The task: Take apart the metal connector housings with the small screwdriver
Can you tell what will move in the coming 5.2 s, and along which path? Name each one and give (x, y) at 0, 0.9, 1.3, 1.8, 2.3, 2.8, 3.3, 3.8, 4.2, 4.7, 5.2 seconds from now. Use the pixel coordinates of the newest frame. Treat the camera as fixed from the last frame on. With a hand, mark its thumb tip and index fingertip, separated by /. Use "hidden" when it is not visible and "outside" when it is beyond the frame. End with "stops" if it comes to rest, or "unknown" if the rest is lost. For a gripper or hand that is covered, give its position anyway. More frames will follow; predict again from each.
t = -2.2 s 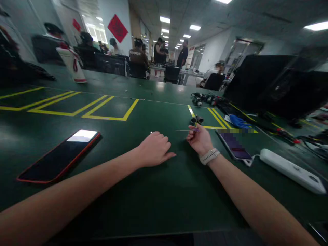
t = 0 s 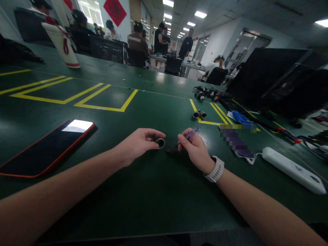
small screwdriver with purple handle: (187, 137) (193, 146) (194, 171) (194, 175) (192, 175) (193, 178) (189, 185) (189, 184) (187, 184) (192, 139) (185, 142)
metal connector housing: (159, 143) (161, 142) (163, 149) (164, 150) (164, 151) (163, 149) (163, 149) (162, 149) (162, 149) (160, 142) (159, 142)
left hand: (162, 147)/(166, 137) (163, 146)/(167, 135) (168, 152)/(171, 141) (167, 151)/(173, 142) (166, 151)/(174, 144) (167, 151)/(172, 142) (169, 150)/(171, 142) (168, 149)/(171, 142) (167, 149)/(170, 142) (166, 143)/(165, 134) (164, 144)/(165, 135)
right hand: (178, 136)/(181, 141) (181, 147)/(181, 147) (177, 166)/(177, 172) (175, 170)/(174, 173) (175, 169)/(173, 171) (175, 168)/(174, 172) (174, 171)/(172, 176) (172, 172)/(172, 176) (172, 171)/(170, 174) (182, 138)/(184, 142) (176, 142)/(178, 145)

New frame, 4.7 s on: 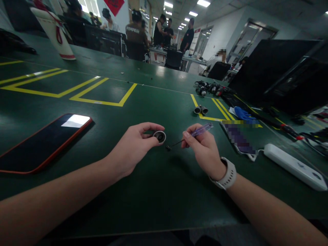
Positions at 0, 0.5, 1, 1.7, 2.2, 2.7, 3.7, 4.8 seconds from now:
small screwdriver with purple handle: (194, 135) (186, 137) (184, 143) (195, 148) (188, 167) (187, 173) (187, 173) (184, 174)
left hand: (166, 138)/(166, 129) (164, 139)/(165, 130) (166, 139)/(165, 130) (165, 139)/(166, 131) (166, 140)/(167, 134) (165, 140)/(168, 136) (164, 139)/(168, 135) (166, 141)/(167, 132)
right hand: (183, 134)/(185, 138) (176, 137)/(179, 141) (173, 145)/(175, 148) (180, 147)/(177, 146) (171, 159)/(170, 159) (171, 162)/(169, 164) (172, 162)/(170, 164) (171, 164)/(166, 163)

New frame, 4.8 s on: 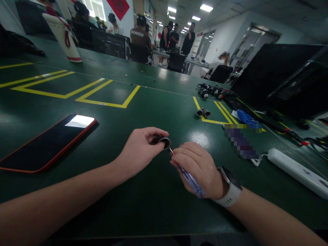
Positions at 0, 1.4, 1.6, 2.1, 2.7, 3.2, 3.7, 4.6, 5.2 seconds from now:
small screwdriver with purple handle: (188, 178) (204, 142) (192, 138) (189, 146) (189, 134) (195, 152) (192, 165) (190, 173) (189, 176)
metal connector housing: (163, 143) (160, 139) (161, 135) (162, 136) (162, 135) (165, 138) (165, 141) stops
left hand: (170, 143)/(170, 135) (165, 139)/(165, 131) (165, 138)/(165, 128) (166, 137)/(165, 129) (165, 135)/(166, 129) (168, 139)/(170, 130) (169, 141)/(171, 134) (168, 142)/(170, 136) (167, 143)/(170, 137)
right hand: (175, 167)/(170, 167) (190, 142)/(189, 144) (181, 138)/(182, 142) (178, 149)/(179, 152) (182, 131)/(183, 137) (180, 150)/(175, 147) (176, 157)/(170, 155) (176, 161)/(172, 162) (174, 163)/(171, 162)

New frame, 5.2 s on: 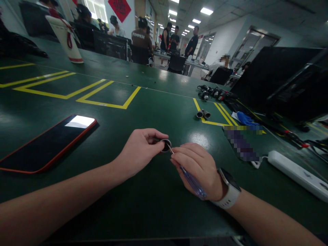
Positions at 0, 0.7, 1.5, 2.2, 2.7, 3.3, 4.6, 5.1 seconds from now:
small screwdriver with purple handle: (189, 178) (189, 175) (189, 170) (187, 173) (185, 177) (193, 160) (190, 179) (187, 178)
right hand: (174, 165)/(170, 164) (175, 167)/(170, 165) (177, 163)/(169, 160) (175, 166)/(168, 164) (174, 168)/(167, 165) (178, 155)/(173, 155) (177, 169)/(170, 164) (176, 170)/(168, 165)

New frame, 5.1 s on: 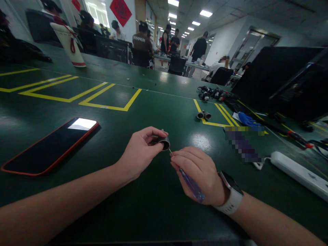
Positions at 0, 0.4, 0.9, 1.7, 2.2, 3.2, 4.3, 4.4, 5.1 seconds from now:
small screwdriver with purple handle: (188, 180) (179, 156) (178, 124) (186, 111) (204, 110) (199, 112) (195, 134) (198, 135) (189, 139)
metal connector housing: (163, 143) (164, 143) (174, 122) (186, 108) (186, 111) stops
metal connector housing: (200, 116) (200, 116) (200, 116) (200, 116) (200, 115) (198, 113) (154, 135) (157, 138) (152, 136)
left hand: (168, 144)/(166, 137) (172, 150)/(175, 137) (175, 130)/(173, 118) (173, 127)/(173, 120) (172, 129)/(172, 121) (172, 129)/(172, 121) (159, 141)/(163, 130) (157, 141)/(163, 133) (157, 143)/(166, 145)
right hand: (177, 172)/(169, 167) (169, 155)/(167, 149) (179, 123)/(173, 121) (185, 110)/(183, 109) (199, 110)/(203, 108) (193, 108)/(195, 111) (185, 124)/(174, 129) (190, 124)/(178, 135) (177, 130)/(176, 148)

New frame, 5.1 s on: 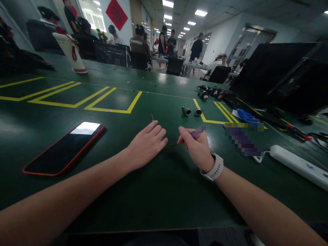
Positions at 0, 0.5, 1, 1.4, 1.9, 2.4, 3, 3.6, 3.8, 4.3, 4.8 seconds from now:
small screwdriver with purple handle: (191, 135) (184, 149) (175, 152) (175, 160) (190, 136) (185, 138) (185, 138) (187, 134) (191, 136) (178, 154) (181, 155)
left hand: (162, 141)/(169, 143) (150, 136)/(159, 130) (152, 139)/(160, 130) (156, 138)/(159, 127) (157, 139)/(160, 126) (157, 140)/(161, 127) (160, 139)/(160, 128) (160, 137)/(162, 125) (162, 137)/(162, 126) (165, 136)/(163, 128) (164, 135)/(162, 128)
right hand: (179, 128)/(179, 144) (176, 157)/(177, 153) (178, 154)/(173, 156) (172, 178)/(172, 166) (175, 132)/(173, 145) (172, 135)/(173, 148) (173, 134)/(175, 148) (181, 125)/(178, 137) (180, 130)/(174, 136) (168, 150)/(163, 151) (169, 149)/(165, 154)

